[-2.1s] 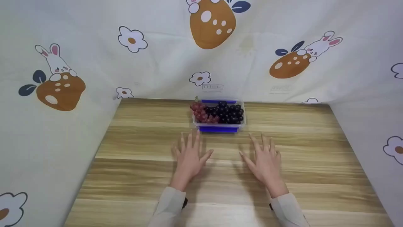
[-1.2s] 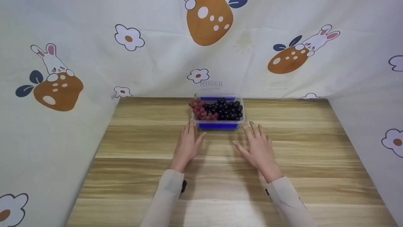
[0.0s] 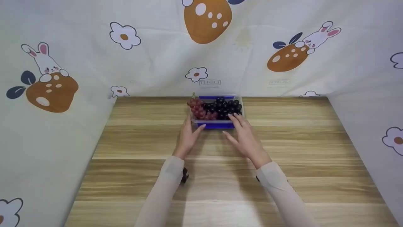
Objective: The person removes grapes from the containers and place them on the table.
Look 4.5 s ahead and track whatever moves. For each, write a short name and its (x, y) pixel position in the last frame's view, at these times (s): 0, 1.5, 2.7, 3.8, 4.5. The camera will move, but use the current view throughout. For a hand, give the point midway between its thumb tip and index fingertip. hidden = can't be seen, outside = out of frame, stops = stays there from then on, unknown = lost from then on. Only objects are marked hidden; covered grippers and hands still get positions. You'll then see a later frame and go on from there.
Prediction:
right hand: (224, 125) (211, 116) (198, 112) stops

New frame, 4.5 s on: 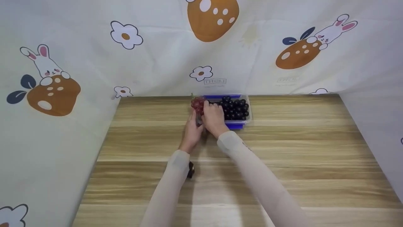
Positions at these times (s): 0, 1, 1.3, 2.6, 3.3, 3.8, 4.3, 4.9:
bunch of red grapes: (201, 108) (205, 106) (206, 106) (207, 107) (211, 103) (214, 103) (217, 104) (220, 105)
right hand: (202, 111) (203, 110) (202, 110) (202, 109) (207, 104) (211, 105) (214, 106) (218, 109)

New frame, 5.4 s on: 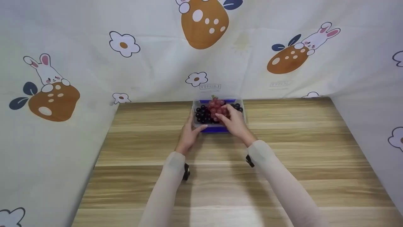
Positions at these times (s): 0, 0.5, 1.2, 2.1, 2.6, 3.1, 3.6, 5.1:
bunch of red grapes: (218, 110) (219, 110) (222, 110) (227, 110) (230, 109) (234, 108) (239, 108) (250, 110)
right hand: (215, 114) (217, 114) (220, 114) (224, 114) (227, 113) (232, 112) (236, 111) (247, 112)

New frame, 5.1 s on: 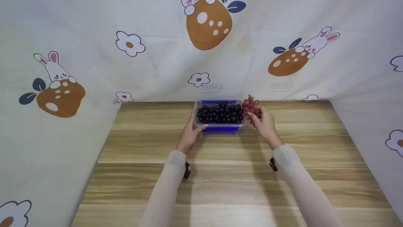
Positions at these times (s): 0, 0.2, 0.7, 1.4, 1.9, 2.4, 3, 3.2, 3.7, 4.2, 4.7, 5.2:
bunch of red grapes: (251, 110) (252, 110) (256, 110) (260, 111) (262, 113) (262, 114) (262, 117) (261, 117) (261, 117) (261, 118) (260, 118) (259, 121)
right hand: (248, 113) (249, 113) (252, 113) (257, 115) (260, 116) (260, 117) (260, 119) (259, 120) (258, 120) (259, 120) (258, 121) (258, 124)

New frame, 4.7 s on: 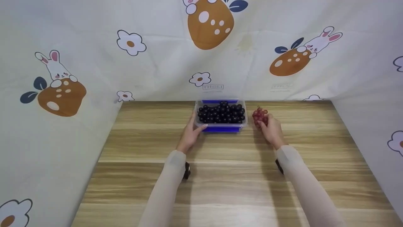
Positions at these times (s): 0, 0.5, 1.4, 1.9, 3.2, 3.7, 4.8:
right hand: (259, 122) (259, 124) (259, 125) (261, 124) (237, 113) (234, 112) (230, 112)

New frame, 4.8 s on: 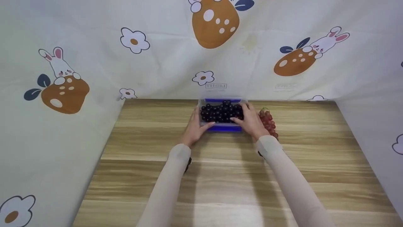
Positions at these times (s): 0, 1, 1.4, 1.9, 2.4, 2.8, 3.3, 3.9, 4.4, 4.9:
right hand: (233, 112) (228, 113) stops

